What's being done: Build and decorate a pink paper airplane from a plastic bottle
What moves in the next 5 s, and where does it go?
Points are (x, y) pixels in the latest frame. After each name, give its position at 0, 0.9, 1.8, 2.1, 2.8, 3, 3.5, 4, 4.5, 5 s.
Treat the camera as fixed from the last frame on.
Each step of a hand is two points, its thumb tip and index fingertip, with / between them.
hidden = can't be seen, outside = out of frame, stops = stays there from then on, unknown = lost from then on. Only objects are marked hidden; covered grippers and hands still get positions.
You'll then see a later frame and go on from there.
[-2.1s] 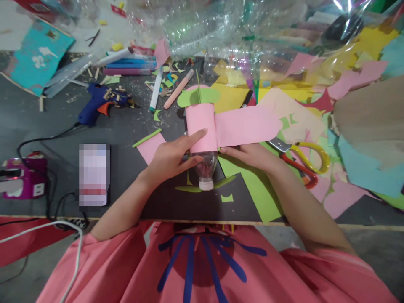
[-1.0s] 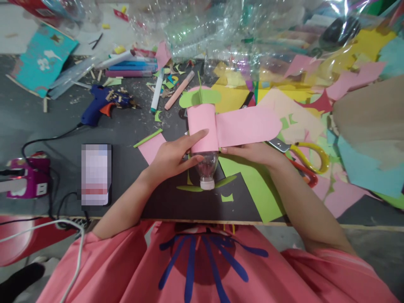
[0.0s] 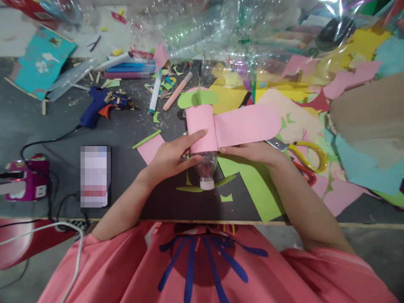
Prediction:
plastic bottle airplane with pink wrap and green tail: (203, 136) (203, 135) (201, 136) (199, 135) (209, 115) stops
pink paper wing with green edge: (151, 149) (151, 149) (159, 160) (157, 158) (199, 134) (230, 152) (251, 133) (254, 128) (254, 127) (257, 120)
blue hot glue gun: (101, 102) (101, 102) (101, 102) (101, 102) (101, 102) (101, 102) (101, 102) (101, 99) (107, 103) (112, 90)
left hand: (204, 158)/(205, 132) (204, 158)/(205, 132) (156, 140)/(157, 137) (154, 139)/(157, 136) (173, 142)/(174, 142) (198, 167)/(200, 161) (177, 156)/(185, 131) (121, 122)/(94, 102) (116, 121)/(101, 109) (131, 117)/(103, 96)
right hand: (217, 150)/(208, 133) (217, 150)/(209, 136) (236, 143)/(232, 135) (207, 182)/(197, 172) (210, 170)/(199, 164) (211, 184)/(194, 160) (222, 141)/(226, 163) (227, 132)/(230, 158) (226, 131)/(229, 155) (234, 123)/(228, 145)

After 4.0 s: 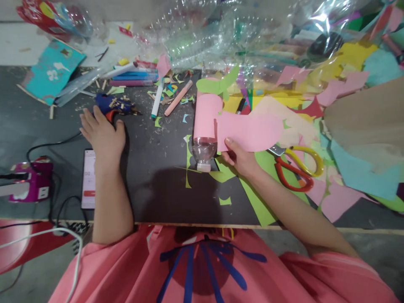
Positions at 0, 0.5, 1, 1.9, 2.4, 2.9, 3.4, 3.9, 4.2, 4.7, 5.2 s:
pink paper wing with green edge: (250, 133) (250, 132) (253, 126) (245, 126) (244, 126) (244, 127) (244, 127) (243, 128) (242, 128) stops
blue hot glue gun: (107, 104) (113, 109) (118, 97) (164, 130) (167, 132) (169, 133) (167, 132) (167, 132) (167, 131) stops
left hand: (124, 126)/(100, 107) (120, 125)/(107, 114) (135, 122)/(109, 102) (173, 141)/(161, 129) (173, 142)/(166, 141) (172, 143)/(166, 140) (171, 142)/(164, 142) (171, 141)/(165, 140) (170, 141)/(165, 140) (169, 140)/(164, 140) (167, 139)/(163, 137)
right hand: (226, 136)/(229, 162) (225, 135)/(228, 158) (232, 128)/(227, 149) (224, 135)/(229, 155) (224, 135)/(228, 155) (223, 135)/(228, 157) (222, 135)/(228, 156) (222, 137)/(227, 157) (221, 138)/(228, 157) (220, 139)/(227, 158) (219, 141)/(228, 160)

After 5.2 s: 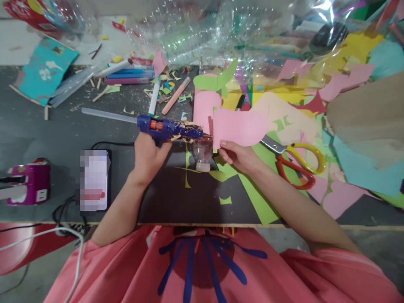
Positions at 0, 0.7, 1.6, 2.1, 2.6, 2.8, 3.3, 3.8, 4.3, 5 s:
blue hot glue gun: (162, 129) (159, 127) (155, 125) (153, 124) (151, 123) (149, 123) (148, 122) (146, 120) (145, 120) (149, 121)
left hand: (165, 139)/(161, 137) (165, 138)/(160, 136) (162, 136)/(157, 134) (161, 136)/(157, 132) (159, 135)/(155, 130) (158, 135)/(152, 131) (157, 134)/(150, 131) (155, 133)/(149, 128) (155, 133)/(148, 128) (158, 134)/(151, 129)
right hand: (218, 140)/(227, 158) (218, 142)/(226, 159) (217, 146)/(225, 158) (217, 146)/(225, 157) (217, 147)/(224, 156) stops

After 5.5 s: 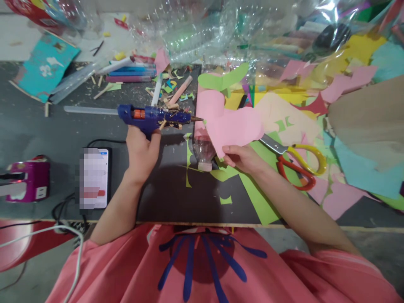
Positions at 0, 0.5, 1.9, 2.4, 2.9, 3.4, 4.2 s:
plastic bottle airplane with pink wrap and green tail: (205, 116) (205, 116) (205, 116) (204, 121) (209, 128) stops
pink paper wing with green edge: (234, 129) (228, 129) (148, 114) (152, 119) (156, 124) (165, 130) (167, 131)
blue hot glue gun: (146, 118) hidden (102, 101) stops
right hand: (219, 151)/(226, 160) (221, 152)/(225, 159) (240, 151)/(232, 146) (223, 126)/(226, 136) (230, 128)/(232, 126) (229, 132)/(226, 130) (229, 132)/(225, 130)

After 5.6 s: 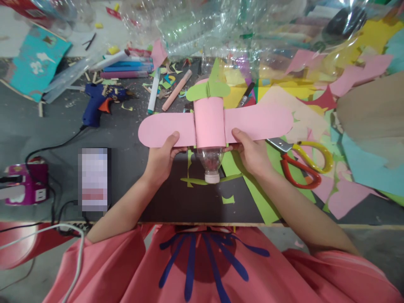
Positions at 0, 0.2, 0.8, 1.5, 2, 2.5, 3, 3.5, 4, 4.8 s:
left hand: (181, 132)/(176, 128) (181, 132)/(176, 127) (183, 133)/(175, 125) (180, 132)/(175, 125) (191, 138)/(182, 140) (188, 134)/(181, 139) (189, 134)/(183, 136) (190, 134)/(184, 137) (190, 134)/(185, 139) (190, 134)/(183, 133)
right hand: (231, 129)/(226, 126) (230, 130)/(225, 126) (230, 130)/(226, 124) (225, 134)/(224, 133) (224, 134)/(223, 134) (222, 136)/(221, 138) (222, 135)/(222, 138) (221, 136)/(219, 134) stops

